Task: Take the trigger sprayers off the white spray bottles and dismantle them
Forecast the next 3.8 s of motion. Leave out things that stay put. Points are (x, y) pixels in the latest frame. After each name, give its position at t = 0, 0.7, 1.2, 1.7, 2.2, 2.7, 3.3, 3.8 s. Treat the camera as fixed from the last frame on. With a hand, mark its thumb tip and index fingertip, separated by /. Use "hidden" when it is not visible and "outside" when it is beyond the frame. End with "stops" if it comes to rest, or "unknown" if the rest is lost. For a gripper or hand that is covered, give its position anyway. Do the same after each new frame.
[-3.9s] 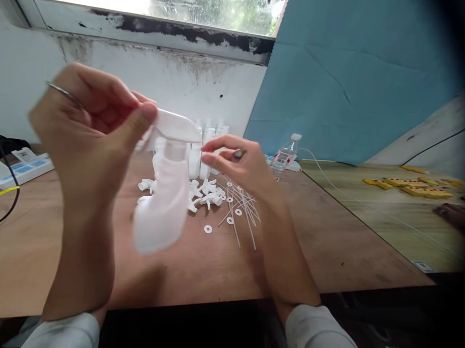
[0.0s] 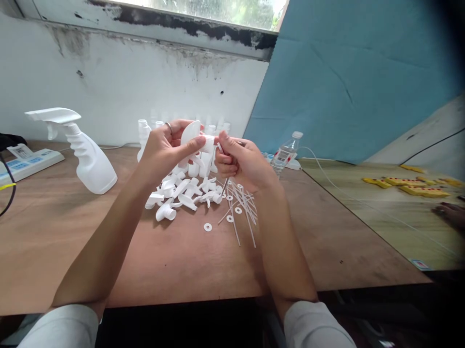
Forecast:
white trigger sprayer head: (196, 137) (169, 137) (180, 152) (172, 141) (166, 140) (163, 141) (166, 142) (169, 139)
clear-handled screwdriver: (224, 164) (269, 143) (236, 153) (220, 155) (203, 162) (205, 160) (205, 158) (198, 160)
white ring gasket: hidden hidden hidden hidden (166, 137) (162, 138) (164, 138) (181, 128)
left hand: (209, 141)/(203, 130) (171, 118)/(168, 127) (188, 134)/(179, 138) (183, 122)/(173, 130) (162, 109)/(155, 121) (167, 113)/(160, 122) (179, 117)/(170, 135) (163, 115)/(159, 122)
right hand: (219, 129)/(222, 151) (259, 130)/(254, 132) (239, 113)/(223, 154) (215, 134)/(210, 160) (203, 147)/(190, 162) (210, 145)/(192, 160) (219, 142)/(197, 156) (199, 161)/(191, 164)

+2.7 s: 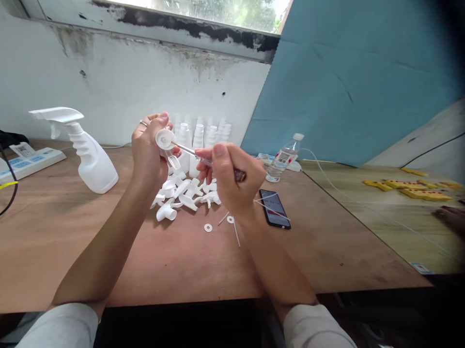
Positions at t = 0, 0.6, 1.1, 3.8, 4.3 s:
white spray bottle body: (96, 164) (96, 164) (96, 164) (124, 63) (177, 152)
white trigger sprayer head: (60, 117) (60, 117) (60, 117) (184, 185) (216, 146)
clear-handled screwdriver: (207, 160) (208, 158) (200, 160) (208, 163) (219, 162)
white ring gasket: (165, 138) (167, 138) (185, 129) hidden hidden
left hand: (170, 114)/(162, 123) (181, 118)/(173, 136) (166, 116)/(161, 123) (160, 110)/(172, 118) (178, 165)/(171, 144)
right hand: (212, 146)/(194, 161) (222, 143)/(200, 157) (202, 162)/(193, 165) (178, 164)/(176, 176) (214, 145)/(200, 141)

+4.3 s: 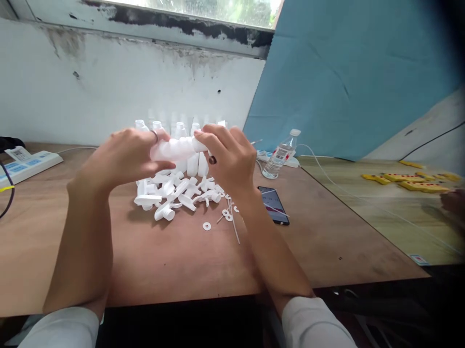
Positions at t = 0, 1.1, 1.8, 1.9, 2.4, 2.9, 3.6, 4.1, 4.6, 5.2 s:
white spray bottle body: (171, 150) hidden (126, 150) stops
white trigger sprayer head: (211, 143) (329, 115) (233, 140) (213, 140) (200, 149) (206, 156) (176, 142) (185, 150) (184, 152) (179, 146)
clear-handled screwdriver: (214, 159) (353, 123) (255, 135) (241, 139) (230, 146) (228, 146) (289, 147) (244, 145) (231, 153) (222, 158)
thin white dip tube: hidden (339, 46) (183, 85) (184, 60) (270, 68) (249, 80) hidden hidden hidden hidden
white ring gasket: hidden hidden hidden hidden hidden hidden (179, 137) (186, 147) (185, 149) (180, 144)
right hand: (209, 142)/(194, 139) (313, 110)/(337, 102) (221, 133)/(232, 133) (209, 129)/(212, 131) (207, 131)/(206, 138) (222, 131)/(218, 141) (273, 127)/(265, 144) (230, 122)/(229, 144) (214, 141)/(214, 148) (212, 155)/(209, 157)

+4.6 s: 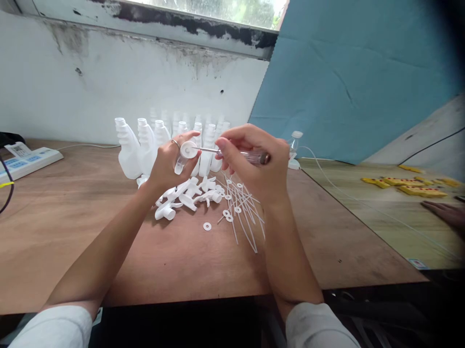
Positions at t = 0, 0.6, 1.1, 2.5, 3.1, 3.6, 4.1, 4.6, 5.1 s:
white trigger sprayer head: (187, 152) (182, 146) (182, 149) (187, 152) (201, 169) (198, 164) (197, 164) (198, 165) (200, 171)
clear-handled screwdriver: (236, 155) (227, 159) (231, 165) (244, 165) (261, 154) (255, 152) (264, 167) (255, 149) (247, 151)
white ring gasket: (189, 149) (184, 145) (183, 147) (189, 150) (204, 167) (200, 162) (200, 163) (201, 163) (203, 169)
left hand: (201, 156)/(201, 136) (202, 156)/(196, 124) (195, 164)/(201, 130) (191, 166)/(203, 147) (204, 180)/(216, 167) (200, 177)/(214, 166) (192, 175)/(207, 159) (191, 174)/(205, 158) (190, 181)/(210, 172)
right hand: (219, 142)/(219, 149) (217, 156)/(214, 158) (220, 162)/(218, 169) (237, 156)/(255, 172) (255, 142)/(269, 158) (255, 136)/(254, 153) (245, 155)/(267, 175) (240, 121)/(256, 151) (249, 113)/(243, 145)

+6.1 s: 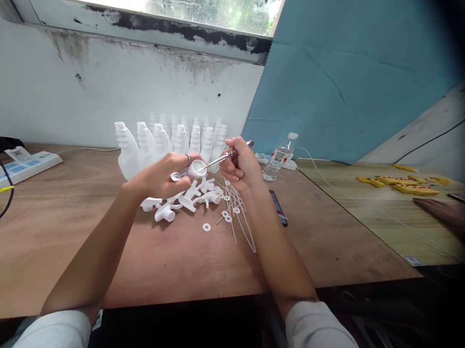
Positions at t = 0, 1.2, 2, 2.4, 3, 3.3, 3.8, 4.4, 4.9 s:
white trigger sprayer head: (196, 170) (166, 182) (156, 180) hidden hidden hidden hidden hidden hidden
clear-handled screwdriver: (227, 156) (269, 145) (313, 139) (314, 139) (278, 156) (277, 178) (262, 188) stops
white ring gasket: (199, 168) (238, 152) hidden hidden hidden hidden hidden hidden hidden
bunch of thin white dip tubes: (240, 210) (240, 210) (240, 210) (240, 210) (240, 210) (240, 210) (242, 204) (247, 208) (251, 209)
left hand: (189, 179)/(198, 179) (167, 189)/(161, 189) (162, 194)/(154, 187) unknown
right hand: (225, 138)/(236, 153) (273, 126)/(274, 144) (311, 124)/(310, 136) (310, 124)/(310, 137) (263, 152)/(265, 165) (268, 171)/(268, 186) (261, 171)/(260, 187) (246, 180)/(247, 194) (249, 180)/(251, 196)

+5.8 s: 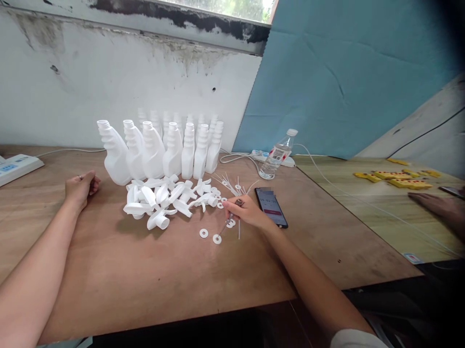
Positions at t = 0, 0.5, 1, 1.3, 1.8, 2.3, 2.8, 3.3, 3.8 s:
clear-handled screwdriver: (236, 206) (266, 185) (257, 185) (248, 182) (230, 169) (226, 170) (238, 169) stops
bunch of thin white dip tubes: (236, 189) (236, 189) (236, 189) (236, 189) (236, 189) (236, 189) (249, 211) stops
white ring gasket: (238, 187) (238, 187) (238, 187) (234, 179) (216, 171) (208, 176) hidden hidden hidden
right hand: (223, 201)/(228, 218) (257, 173)/(251, 188) (249, 178)/(247, 187) (240, 176)/(240, 181) (222, 168)/(223, 164) (215, 170)/(217, 170) (227, 168)/(230, 173) stops

